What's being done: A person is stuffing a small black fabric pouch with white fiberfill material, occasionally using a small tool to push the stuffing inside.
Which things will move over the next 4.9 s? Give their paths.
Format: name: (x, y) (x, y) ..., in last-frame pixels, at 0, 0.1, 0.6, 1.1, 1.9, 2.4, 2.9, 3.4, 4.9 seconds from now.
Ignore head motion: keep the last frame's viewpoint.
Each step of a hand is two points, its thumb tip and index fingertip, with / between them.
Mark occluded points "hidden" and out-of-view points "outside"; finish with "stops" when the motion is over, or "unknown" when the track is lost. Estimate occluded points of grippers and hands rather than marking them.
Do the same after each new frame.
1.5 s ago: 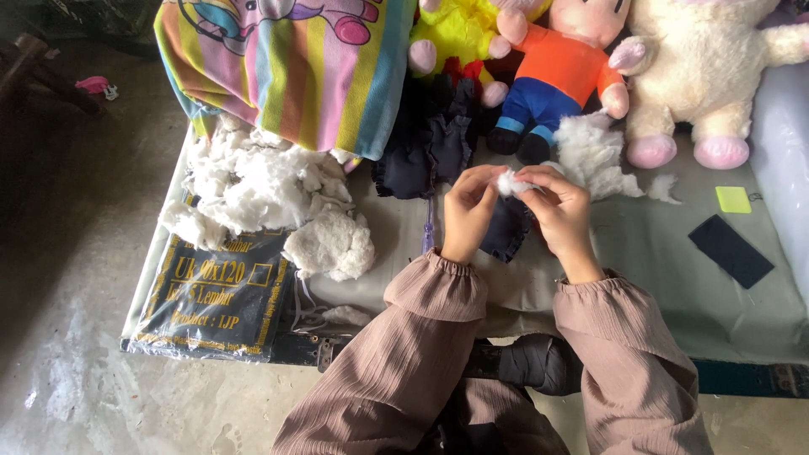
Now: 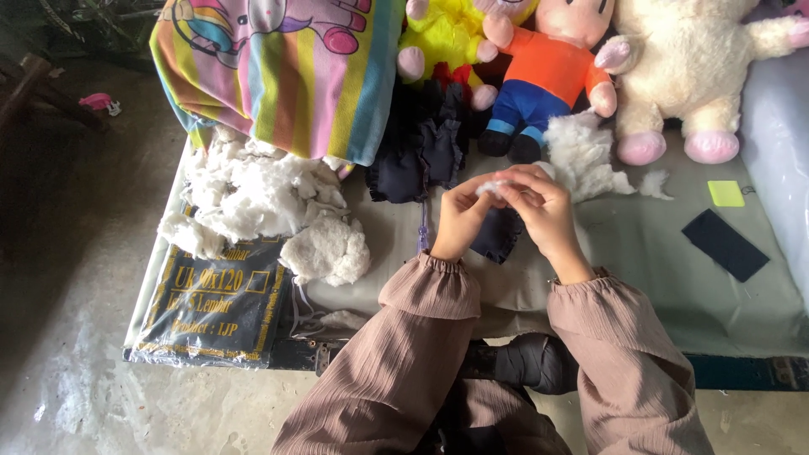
small black fabric pouch: (497, 234) (497, 234) (497, 234) (497, 234) (497, 234) (497, 227) (497, 193) (480, 191) (517, 171)
small tuft of white fiberfill: (492, 188) (492, 185) (494, 185) (488, 180) (515, 174) (564, 156) (544, 181) hidden hidden
left hand: (494, 193)/(502, 171) (497, 190)/(505, 166) (501, 184)/(510, 172) (495, 180)/(503, 160) (497, 182)/(490, 147) (497, 215)/(489, 170) (468, 169)/(472, 164) (450, 163)/(457, 159) (496, 190)/(493, 190)
right hand: (497, 186)/(498, 171) (497, 185)/(500, 162) (504, 181)/(505, 166) (503, 181)/(497, 173) (520, 174)/(522, 159) (575, 153)/(575, 142) (552, 169)/(542, 163) (502, 191)/(503, 185) (515, 186)/(519, 186)

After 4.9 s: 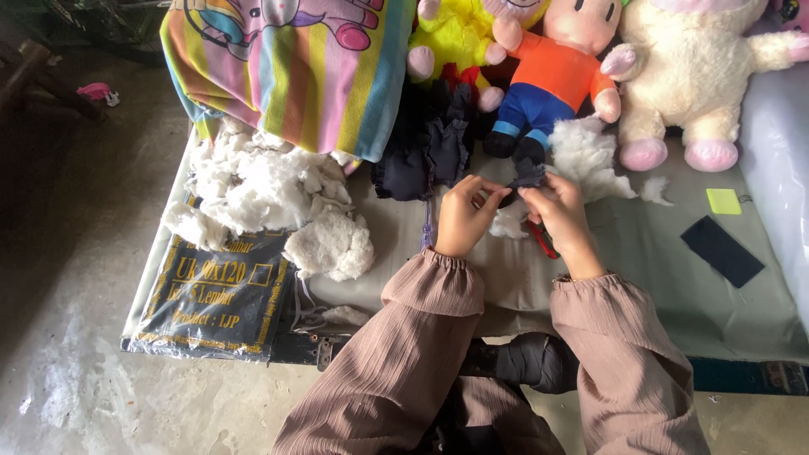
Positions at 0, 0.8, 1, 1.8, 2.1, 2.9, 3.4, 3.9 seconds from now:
small black fabric pouch: (525, 174) (523, 162) (526, 161) (502, 163) (494, 164) (495, 156) (503, 162) (535, 162)
left hand: (503, 192)/(500, 192) (501, 196)/(498, 194) (500, 197)/(501, 192) (491, 187)/(492, 185) (500, 189)/(498, 188) (501, 186)/(498, 184) (518, 194)/(516, 192) (513, 193)/(505, 168)
right hand: (520, 189)/(524, 189) (504, 199)/(515, 191) (508, 196)/(517, 189) (506, 193)/(504, 188) (515, 189)/(513, 184) (507, 190)/(515, 179) (520, 183)/(519, 171) (549, 181)/(541, 182)

